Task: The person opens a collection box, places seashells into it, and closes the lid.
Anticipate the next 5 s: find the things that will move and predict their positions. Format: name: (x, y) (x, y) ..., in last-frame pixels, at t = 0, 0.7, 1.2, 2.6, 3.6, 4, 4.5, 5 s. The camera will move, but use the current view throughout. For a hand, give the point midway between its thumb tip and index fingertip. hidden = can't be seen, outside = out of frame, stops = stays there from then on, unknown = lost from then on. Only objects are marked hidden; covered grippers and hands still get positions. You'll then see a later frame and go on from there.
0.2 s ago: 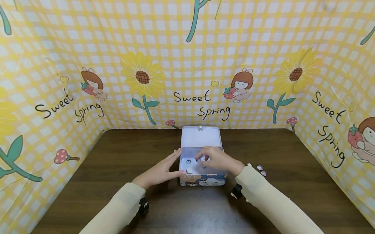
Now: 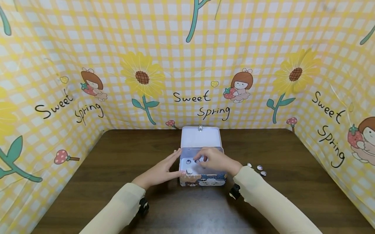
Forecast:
small white and purple seashell: (196, 161) hidden hidden (204, 170) stops
small white and purple seashell: (250, 165) (250, 165) (250, 165) (250, 165) (249, 165) (247, 162) (241, 155) (229, 152)
right hand: (190, 161) (190, 161) (194, 159) (237, 157) (239, 163) (237, 159) (232, 154) (220, 152)

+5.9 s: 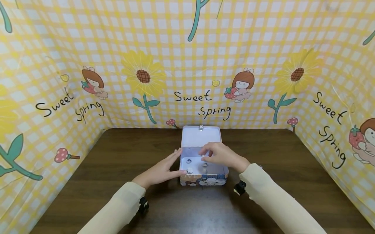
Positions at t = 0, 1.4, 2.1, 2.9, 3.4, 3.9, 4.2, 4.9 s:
small white and purple seashell: (203, 157) (196, 162) (199, 167) stops
right hand: (194, 157) (190, 162) (200, 159) (227, 157) (244, 160) (251, 167) stops

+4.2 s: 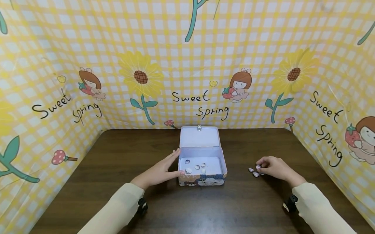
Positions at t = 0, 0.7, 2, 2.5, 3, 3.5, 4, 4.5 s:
small white and purple seashell: (258, 167) (258, 166) (242, 156) (224, 154) (213, 157) (210, 161) (209, 164) (210, 165)
right hand: (249, 167) (249, 166) (234, 155) (216, 153) (206, 157) (204, 161) stops

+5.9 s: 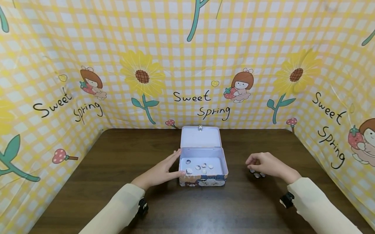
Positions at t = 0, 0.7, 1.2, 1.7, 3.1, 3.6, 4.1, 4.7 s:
small white and purple seashell: (252, 171) (251, 170) (252, 170) (245, 165) (206, 157) (195, 161) (192, 163) (193, 163)
right hand: (240, 165) (242, 170) (242, 170) (236, 164) (197, 158) (188, 159) stops

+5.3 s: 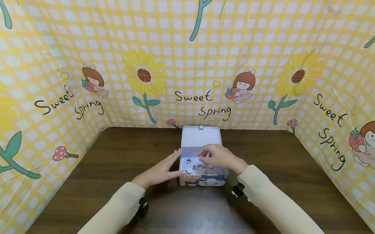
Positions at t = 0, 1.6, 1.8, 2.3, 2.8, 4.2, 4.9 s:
small white and purple seashell: (258, 176) (258, 176) (258, 176) (257, 176) (256, 175) (230, 157) (210, 155)
right hand: (193, 158) (244, 169) (246, 172) (247, 175) (246, 174) (221, 157) (202, 156)

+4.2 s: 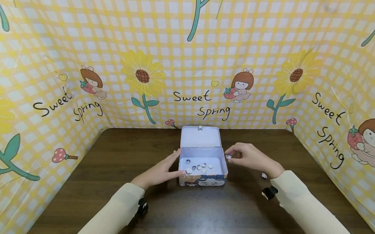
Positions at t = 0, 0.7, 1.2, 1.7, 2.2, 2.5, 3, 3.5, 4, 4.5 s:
small white and purple seashell: (229, 157) (209, 155) (201, 156) (191, 163) stops
right hand: (221, 157) (201, 156) (193, 156) (190, 157) (193, 156) (200, 154) (218, 154) (237, 162) (251, 174) (254, 177)

